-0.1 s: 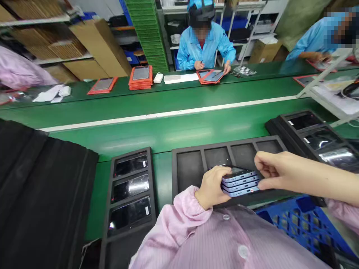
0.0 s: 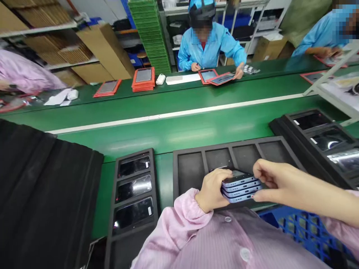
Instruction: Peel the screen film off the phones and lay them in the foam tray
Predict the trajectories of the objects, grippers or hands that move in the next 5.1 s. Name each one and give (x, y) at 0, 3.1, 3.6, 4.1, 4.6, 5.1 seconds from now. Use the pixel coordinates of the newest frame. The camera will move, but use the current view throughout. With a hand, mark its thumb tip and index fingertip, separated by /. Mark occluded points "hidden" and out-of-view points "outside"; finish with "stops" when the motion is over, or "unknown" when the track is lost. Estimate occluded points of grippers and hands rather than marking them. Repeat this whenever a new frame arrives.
blue smartphone: (241, 191) hidden hidden (224, 203) (246, 206) (231, 191)
blue smartphone: (240, 186) hidden hidden (227, 197) (244, 199) (234, 187)
blue smartphone: (237, 177) hidden hidden (229, 191) (240, 189) (238, 181)

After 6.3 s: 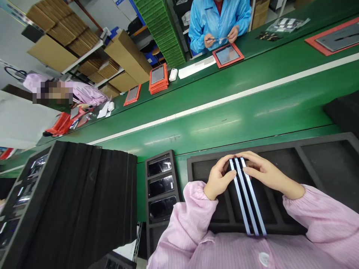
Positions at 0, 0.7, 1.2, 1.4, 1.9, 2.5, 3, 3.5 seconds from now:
blue smartphone: (240, 197) (239, 197) (239, 197) (240, 196) (242, 193) outside outside outside
left hand: (238, 172)/(235, 156) (240, 180)/(234, 155) (241, 182)/(235, 156) (243, 187)/(237, 155) (244, 188)/(238, 174) outside/(278, 258) outside (253, 259)/(264, 230)
right hand: (242, 168)/(233, 159) (241, 172)/(233, 159) (240, 174)/(234, 158) (244, 179)/(233, 155) (239, 178)/(241, 149) (293, 240)/(273, 185) outside outside

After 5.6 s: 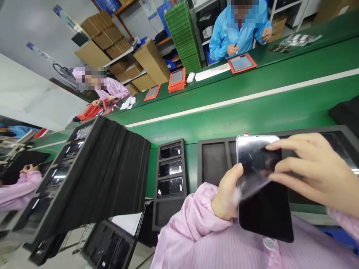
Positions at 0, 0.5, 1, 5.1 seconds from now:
blue smartphone: (263, 188) (259, 171) (289, 163) outside
blue smartphone: hidden (235, 178) (248, 186) outside
black foam tray: (272, 168) (272, 168) (272, 168) outside
left hand: (244, 161)/(264, 163) (244, 160)/(247, 157) (255, 183)/(254, 172) unknown
right hand: (273, 166)/(278, 173) (263, 159)/(268, 161) (295, 148)/(296, 147) outside

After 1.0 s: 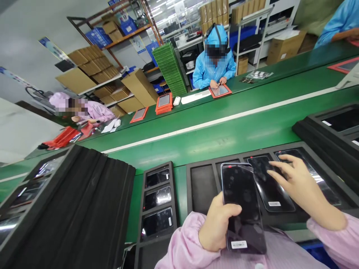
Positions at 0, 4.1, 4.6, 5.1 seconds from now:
blue smartphone: (269, 183) outside hidden hidden
blue smartphone: (242, 207) outside hidden hidden
black foam tray: (258, 185) outside outside outside
blue smartphone: hidden (203, 175) (206, 186) (207, 187)
right hand: (271, 169)/(272, 167) outside (279, 171)/(279, 164) (305, 163)/(299, 159)

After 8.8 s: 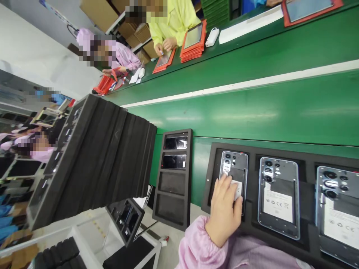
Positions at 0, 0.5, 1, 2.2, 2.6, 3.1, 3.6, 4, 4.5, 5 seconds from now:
blue smartphone: (233, 182) (231, 180) (235, 188) (287, 204) (343, 218) outside outside outside outside outside
blue smartphone: (279, 197) (279, 197) (279, 197) (282, 206) (336, 218) outside outside outside outside outside
blue smartphone: (339, 213) (339, 213) (339, 213) (340, 218) (341, 227) hidden outside outside (355, 224) (345, 226)
left hand: (235, 197)/(238, 185) (230, 186)/(220, 170) (240, 181)/(228, 180) (290, 191)/(275, 189) (350, 202)/(326, 184) unknown

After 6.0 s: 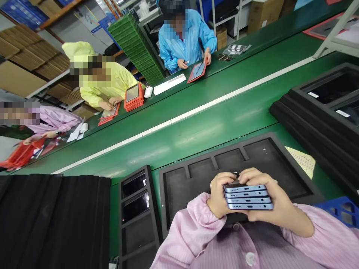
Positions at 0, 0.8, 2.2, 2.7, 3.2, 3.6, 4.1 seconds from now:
blue smartphone: (245, 186) (244, 194) (243, 194) (250, 192) (255, 202) (254, 200) (252, 196)
blue smartphone: (247, 194) (249, 209) (251, 210) (255, 210) (263, 226) (266, 231) (259, 219)
blue smartphone: (250, 206) (253, 222) (254, 224) (259, 224) (269, 242) (272, 245) (263, 233)
blue smartphone: (248, 200) (252, 215) (252, 216) (257, 217) (266, 234) (269, 238) (261, 226)
left hand: (248, 212)/(235, 183) (240, 200)/(235, 192) (241, 201)/(236, 194) (242, 202)/(241, 189) (241, 206)/(244, 198) (250, 215)/(247, 199) (242, 204)/(242, 194)
right hand: (249, 213)/(249, 187) (253, 230)/(250, 202) (251, 228)/(249, 203) (268, 240)/(258, 204) (280, 262)/(270, 221) (282, 262)/(270, 222) (272, 249)/(262, 211)

